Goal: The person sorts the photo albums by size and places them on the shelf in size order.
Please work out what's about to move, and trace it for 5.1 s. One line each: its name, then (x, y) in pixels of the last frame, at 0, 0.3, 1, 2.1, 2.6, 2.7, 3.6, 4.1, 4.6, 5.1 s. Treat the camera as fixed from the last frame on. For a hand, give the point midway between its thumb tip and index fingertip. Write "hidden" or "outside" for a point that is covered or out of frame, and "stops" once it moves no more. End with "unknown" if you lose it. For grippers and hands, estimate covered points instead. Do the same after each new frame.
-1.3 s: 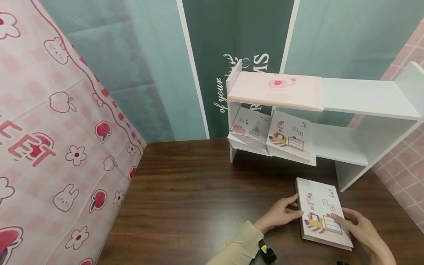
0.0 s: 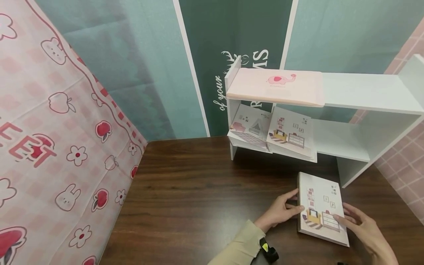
white photo album with room illustration: (322, 208) (324, 207) (326, 206) (330, 204) (332, 203) (333, 203) (341, 206) (344, 205) (349, 207) (350, 200)
left hand: (308, 201) (309, 200) (310, 199) (312, 197) (312, 195) (313, 196) (319, 198) (322, 196) (327, 198) (327, 191)
right hand: (350, 212) (352, 211) (356, 210) (362, 210) (365, 209) (366, 209) (376, 210) (381, 210) (382, 213) (382, 205)

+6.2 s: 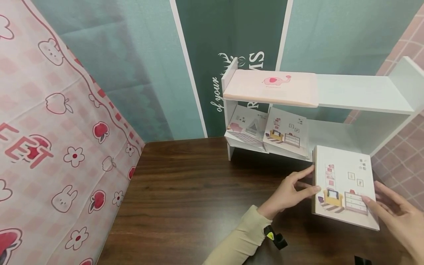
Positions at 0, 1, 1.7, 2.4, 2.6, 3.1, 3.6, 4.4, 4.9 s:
white photo album with room illustration: (344, 186) (341, 179) (341, 176) (341, 172) (341, 173) (341, 172) (341, 171) stops
left hand: (323, 180) (321, 173) (325, 169) (326, 170) (326, 170) (330, 174) (332, 179) (325, 180) (326, 181)
right hand: (383, 192) (375, 188) (374, 184) (372, 187) (373, 188) (372, 197) (369, 197) (364, 198) (363, 198)

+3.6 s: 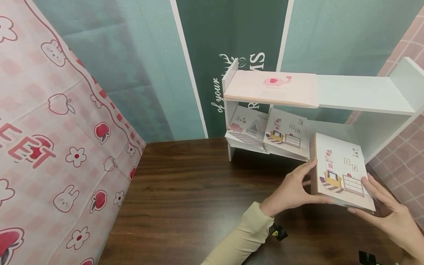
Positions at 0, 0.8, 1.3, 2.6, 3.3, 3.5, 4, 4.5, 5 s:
white photo album with room illustration: (341, 172) (340, 170) (339, 170) (337, 160) (337, 156) (336, 155) (336, 152) (335, 150) (334, 147)
left hand: (332, 180) (326, 180) (326, 182) (328, 177) (327, 171) (326, 169) (325, 166) (324, 163) (324, 160)
right hand: (369, 198) (365, 199) (363, 198) (361, 189) (361, 185) (360, 183) (359, 180) (359, 177) (357, 173)

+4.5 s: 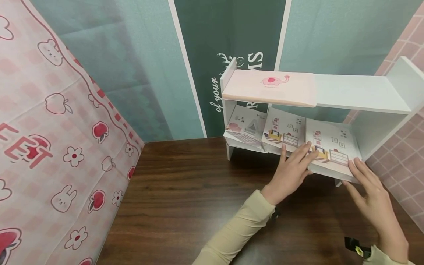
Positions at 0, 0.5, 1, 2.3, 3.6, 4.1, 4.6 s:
white photo album with room illustration: (333, 149) (331, 147) (331, 145) (331, 140) stops
right hand: (356, 176) (355, 172) (354, 168) (354, 163) (337, 161) (331, 158) (319, 159)

